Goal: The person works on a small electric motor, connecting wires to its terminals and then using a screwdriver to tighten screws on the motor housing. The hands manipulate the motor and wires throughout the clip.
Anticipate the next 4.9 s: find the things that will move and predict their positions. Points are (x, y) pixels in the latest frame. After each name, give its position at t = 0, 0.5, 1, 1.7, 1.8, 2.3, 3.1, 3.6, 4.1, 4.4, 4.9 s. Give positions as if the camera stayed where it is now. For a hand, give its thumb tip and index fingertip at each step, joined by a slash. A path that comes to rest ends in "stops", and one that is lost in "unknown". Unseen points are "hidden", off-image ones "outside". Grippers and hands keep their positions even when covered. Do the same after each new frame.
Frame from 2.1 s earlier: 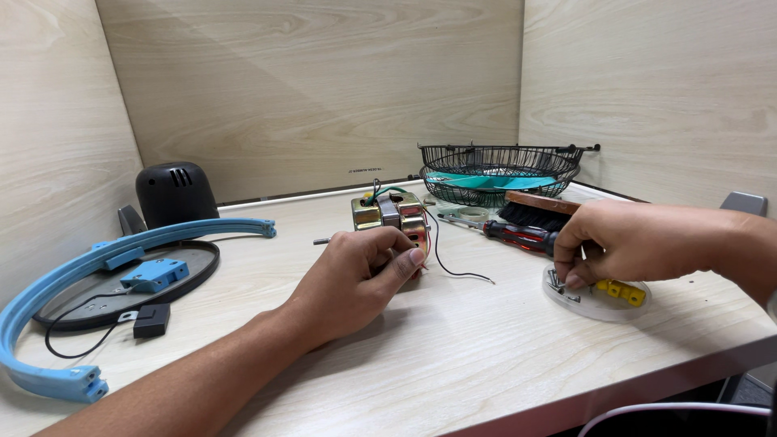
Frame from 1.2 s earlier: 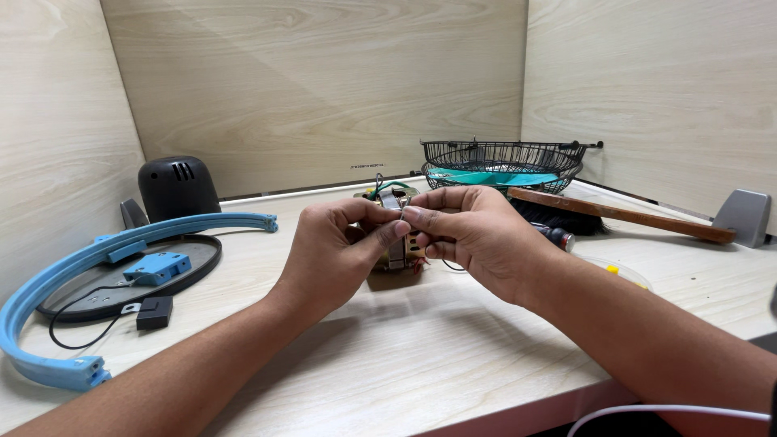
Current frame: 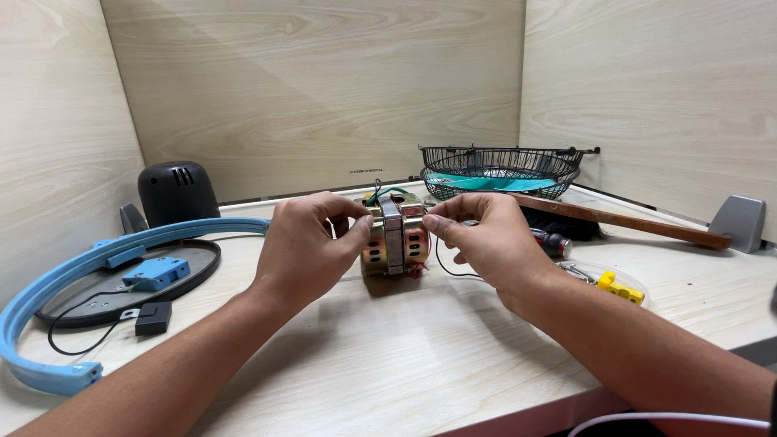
left hand: (367, 224)/(366, 222) (381, 226)/(376, 222) (390, 232)/(379, 225) (399, 230)/(385, 224) (398, 230)/(386, 224) (400, 230)/(383, 227) stops
right hand: (426, 221)/(427, 226) (415, 221)/(415, 223) (418, 216)/(414, 215) (409, 214)/(405, 213) (405, 214)/(401, 214) (408, 217)/(404, 214) (405, 217)/(409, 212) stops

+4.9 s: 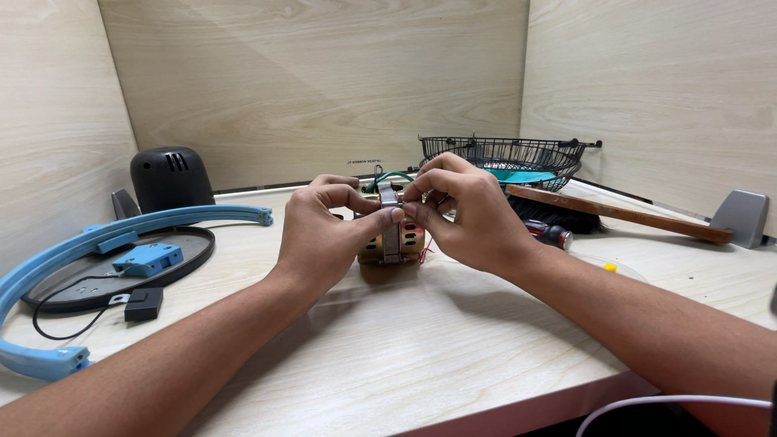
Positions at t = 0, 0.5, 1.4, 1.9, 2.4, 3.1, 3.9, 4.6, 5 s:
right hand: (406, 210)/(409, 201) (409, 205)/(408, 201) (410, 205)/(412, 202) (407, 207)/(413, 200) (406, 203)/(407, 199) (407, 207)/(410, 202) (406, 194)/(405, 191) (404, 170)/(401, 178) (401, 186)/(400, 184)

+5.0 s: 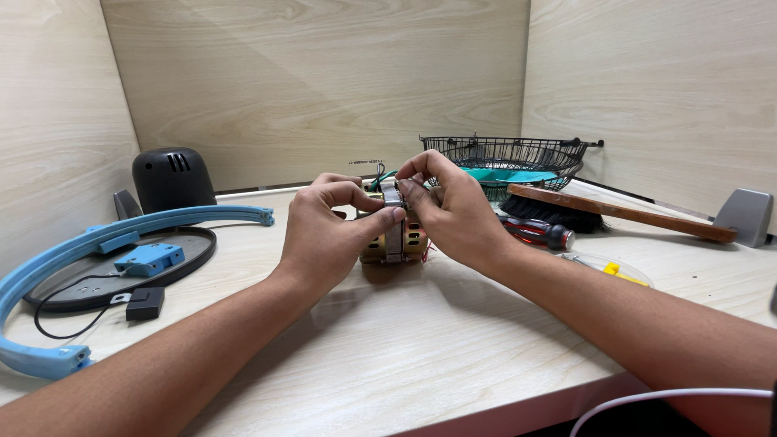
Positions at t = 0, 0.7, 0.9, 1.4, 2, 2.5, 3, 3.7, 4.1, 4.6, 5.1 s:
small brass electric motor with wires: (393, 225) (392, 224) (393, 226) (392, 223) (393, 225) (395, 226) (392, 224) (382, 220) (358, 217) stops
red and black screwdriver: (517, 227) (517, 227) (517, 227) (517, 227) (517, 227) (513, 225) (510, 224) (490, 172) (450, 176) (434, 195) (448, 172)
left hand: (400, 218)/(384, 219) (400, 219)/(382, 218) (397, 222)/(378, 216) (361, 228)/(364, 186) (370, 214)/(356, 198) (385, 218)/(342, 186) (374, 208)/(353, 209) (360, 200)/(346, 208) (348, 197)/(329, 204) (337, 173)/(333, 176) (324, 175)/(326, 173)
right hand: (402, 186)/(401, 183) (403, 177)/(398, 183) (419, 170)/(406, 180) (384, 248)/(411, 173) (442, 222)/(426, 180) (458, 213)/(432, 193) (527, 252)/(535, 223) (514, 192)/(524, 180) (474, 197)/(476, 181) (462, 212)/(463, 186) (485, 183)/(481, 153)

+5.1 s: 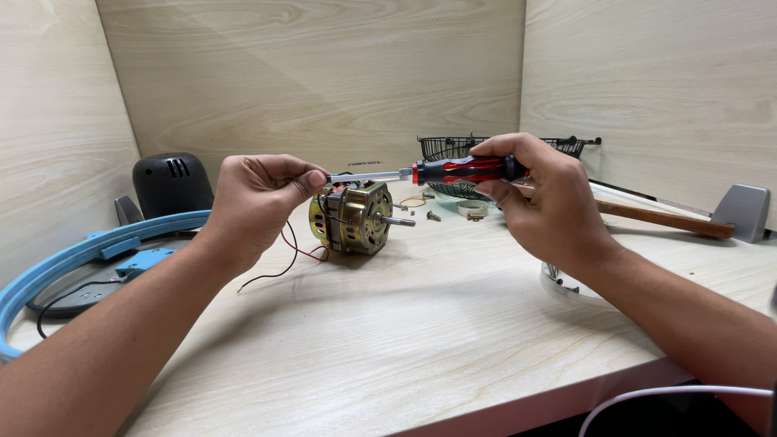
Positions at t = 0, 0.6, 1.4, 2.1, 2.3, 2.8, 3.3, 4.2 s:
red and black screwdriver: (443, 171) (470, 180) (459, 189) stops
left hand: (323, 177)/(325, 176) (354, 221)/(324, 202) (353, 212)/(333, 210) (358, 211)/(333, 212) (358, 212)/(333, 211) (358, 212)/(332, 210) (358, 213)/(333, 214) (358, 214)/(331, 217)
right hand: (483, 182)/(478, 153) (505, 189)/(500, 164) (493, 201)/(489, 174) (496, 201)/(508, 170) (493, 191)/(502, 167) (487, 202)/(500, 175) (486, 198)/(498, 178) (489, 191)/(500, 175)

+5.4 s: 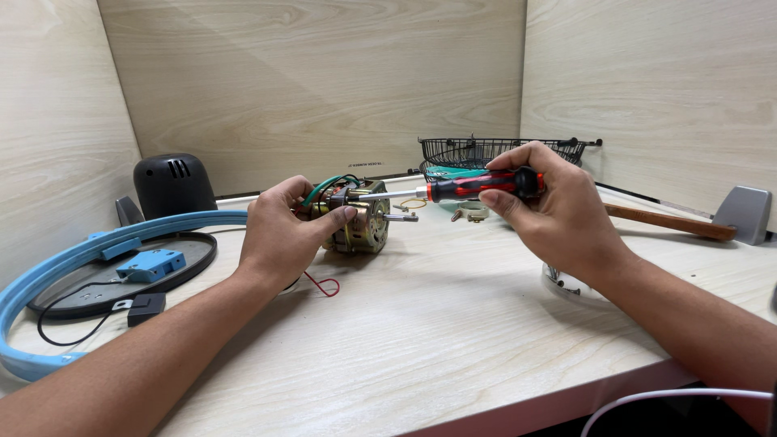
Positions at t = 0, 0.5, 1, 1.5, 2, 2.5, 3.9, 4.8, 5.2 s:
right hand: (483, 198)/(490, 176) (483, 207)/(492, 180) (479, 206)/(487, 176) (478, 206)/(489, 173) (479, 203)/(490, 175) (482, 198)/(489, 185) (476, 215)/(481, 186) (479, 207)/(478, 190) (474, 215)/(480, 191)

